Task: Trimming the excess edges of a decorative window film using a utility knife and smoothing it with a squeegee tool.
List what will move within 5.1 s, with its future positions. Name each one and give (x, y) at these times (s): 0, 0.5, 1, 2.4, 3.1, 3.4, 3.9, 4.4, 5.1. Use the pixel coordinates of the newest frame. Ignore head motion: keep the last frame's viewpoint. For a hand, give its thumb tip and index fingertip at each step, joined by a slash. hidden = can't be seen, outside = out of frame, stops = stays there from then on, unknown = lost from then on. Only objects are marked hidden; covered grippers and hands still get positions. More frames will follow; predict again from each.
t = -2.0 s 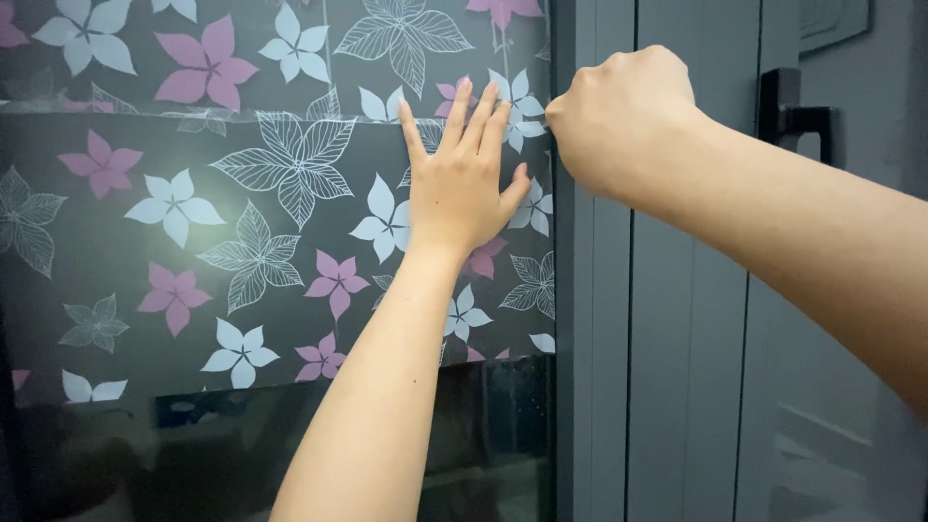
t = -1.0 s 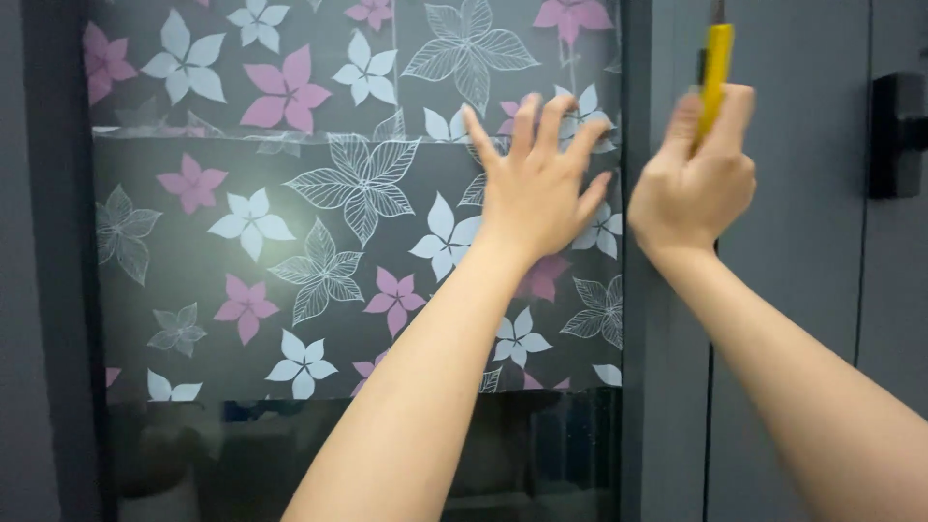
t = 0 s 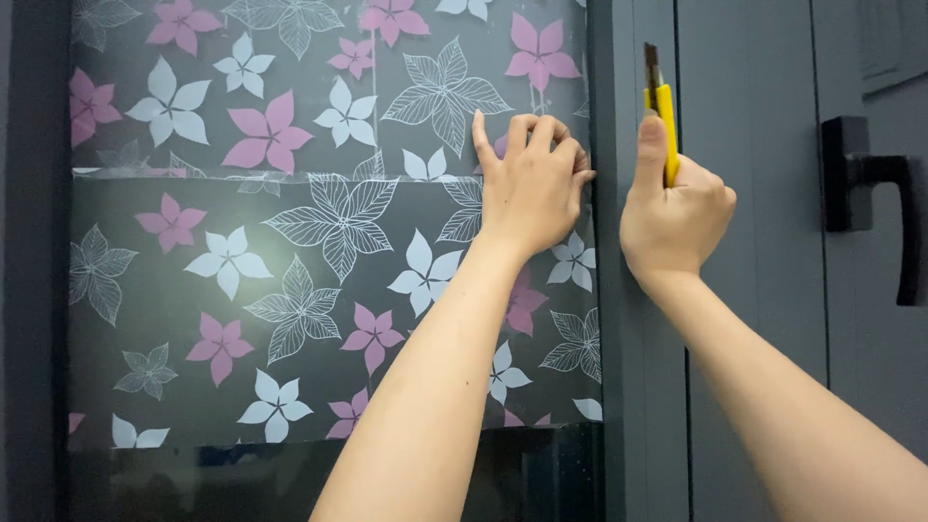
yellow utility knife: (664, 128) (680, 135) (602, 248) (560, 259) (559, 256) (559, 267) (555, 268) (558, 270) (566, 265)
left hand: (581, 171)/(572, 166) (581, 165)/(571, 162) (575, 156)/(574, 157) (578, 174)/(591, 158) (562, 180)/(555, 185) (524, 184)/(513, 188) (523, 196)/(521, 184) (549, 202)/(545, 192) (559, 212)/(562, 195)
right hand: (655, 123)/(645, 206) (679, 142)/(661, 150) (607, 265)/(614, 229) (572, 244)/(577, 219) (563, 247)/(551, 244) (565, 249)/(553, 246) (563, 248)/(558, 243) (567, 250)/(560, 245) (576, 257)/(570, 252)

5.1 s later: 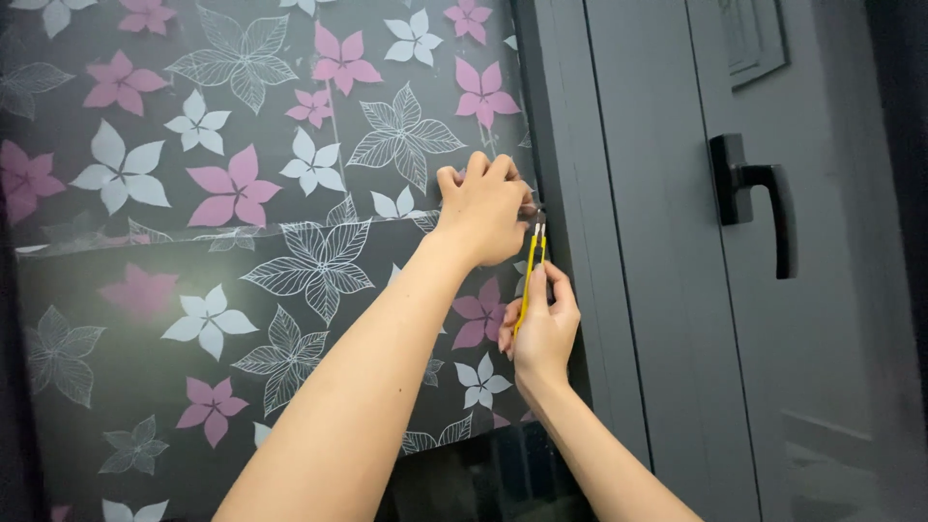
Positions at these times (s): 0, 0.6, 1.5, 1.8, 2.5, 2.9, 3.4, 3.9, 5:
yellow utility knife: (532, 276) (517, 274) (507, 270) (506, 269) (516, 241) (514, 209) (516, 208) (519, 204) (541, 196)
left hand: (518, 228)/(519, 213) (492, 212)/(499, 211) (476, 207)/(482, 206) (481, 194)/(487, 191) (482, 195)/(487, 185) (482, 189)/(486, 180) (483, 193)/(488, 184) (482, 191)/(489, 182) (496, 187)/(493, 188)
right hand: (541, 269)/(532, 263) (521, 268)/(518, 263) (510, 267)/(511, 251) (512, 266)/(515, 248) (529, 262)/(514, 236) (547, 214)/(522, 207) (548, 212)/(524, 207) (552, 206)/(526, 202) (574, 191)/(543, 185)

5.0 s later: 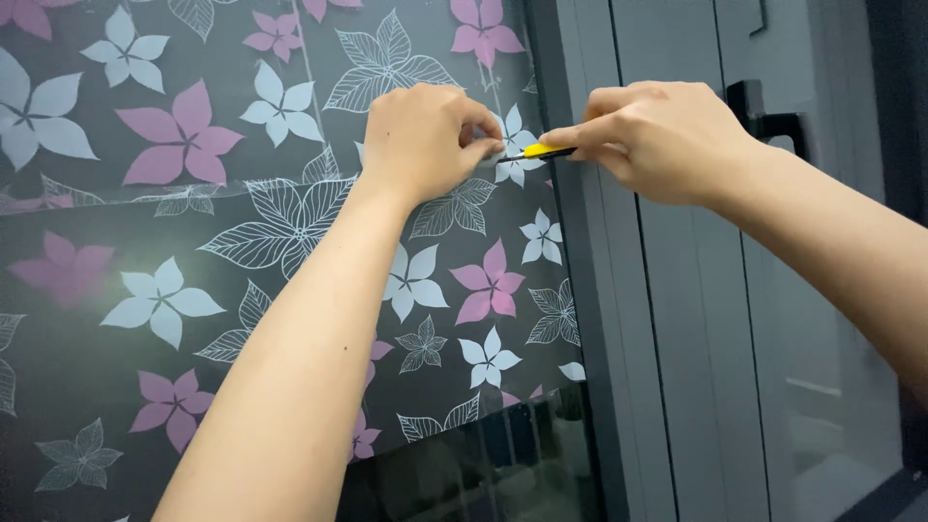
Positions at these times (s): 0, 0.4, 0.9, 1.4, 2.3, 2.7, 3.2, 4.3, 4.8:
yellow utility knife: (548, 151) (544, 153) (552, 155) (547, 170) (491, 209) (453, 239) (381, 251) (301, 198) (298, 191)
thin translucent film strip: (261, 186) (259, 187) (242, 189) (231, 193) (232, 183) (156, 132) (97, 196) (146, 192) (119, 191)
left hand: (497, 141)/(493, 142) (496, 142)/(491, 144) (492, 143)/(489, 145) (431, 155)/(438, 156) (189, 173)/(194, 176) outside outside (115, 202)/(125, 210) (49, 192)/(60, 200)
right hand: (587, 143)/(551, 138) (594, 144)/(548, 144) (623, 154)/(557, 151) (578, 185)/(553, 165) (482, 203)/(479, 280) (450, 220)/(465, 302) (382, 273)/(368, 263) (222, 207)/(252, 210) (220, 204)/(247, 209)

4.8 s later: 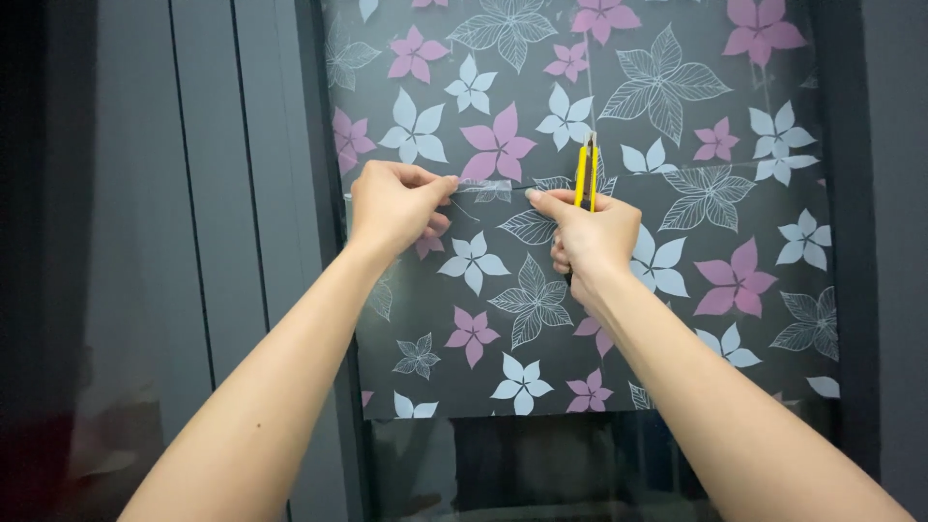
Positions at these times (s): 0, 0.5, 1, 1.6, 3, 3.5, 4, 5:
yellow utility knife: (586, 188) (572, 187) (530, 187) (521, 202) (461, 237) (453, 246) (449, 247) (437, 269)
thin translucent film strip: (481, 187) (452, 180) (437, 181) (411, 165) (365, 187) stops
left hand: (452, 187)/(449, 192) (419, 180)/(421, 184) (400, 178)/(402, 184) (352, 160)/(357, 168) (317, 135)/(326, 160) (310, 137)/(321, 162) (308, 138)/(319, 164) (300, 127)/(313, 158)
right hand: (533, 197)/(545, 201) (526, 190)/(545, 215) (490, 202)/(516, 240) (485, 194)/(493, 236) (457, 247)/(450, 237) (455, 230)/(447, 261) (451, 243)/(442, 258) (433, 247)/(423, 263)

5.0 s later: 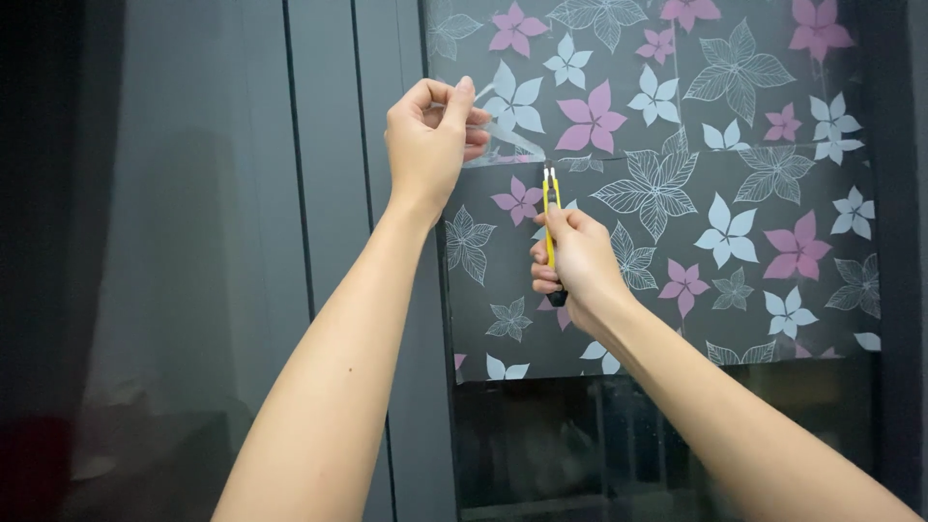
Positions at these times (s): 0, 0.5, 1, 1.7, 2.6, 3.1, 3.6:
yellow utility knife: (552, 229) (552, 229) (554, 229) (530, 231) (523, 228) (520, 229) (525, 243)
thin translucent film strip: (513, 141) (512, 142) (512, 141) (470, 107) (356, 179) (379, 212) (447, 179)
left hand: (468, 80)/(470, 112) (465, 80)/(466, 113) (467, 78)/(468, 112) (423, 70)/(436, 97) (279, 103)/(291, 136) (389, 171)/(371, 178) (437, 200)/(431, 177)
right hand: (551, 208)/(536, 224) (553, 211)/(538, 223) (555, 207)/(537, 221) (533, 212)/(517, 223) (519, 200)/(505, 246) (513, 200)/(507, 262) (519, 211)/(504, 256)

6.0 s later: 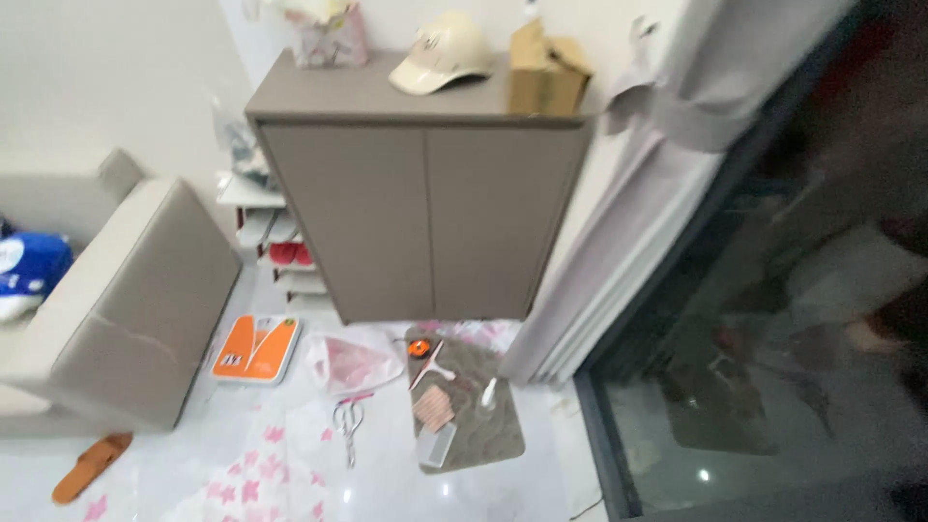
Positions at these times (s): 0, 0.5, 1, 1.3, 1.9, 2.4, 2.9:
gray slotted plastic scraper: (435, 444) (435, 444) (435, 444) (435, 444) (435, 444) (443, 449) (453, 447)

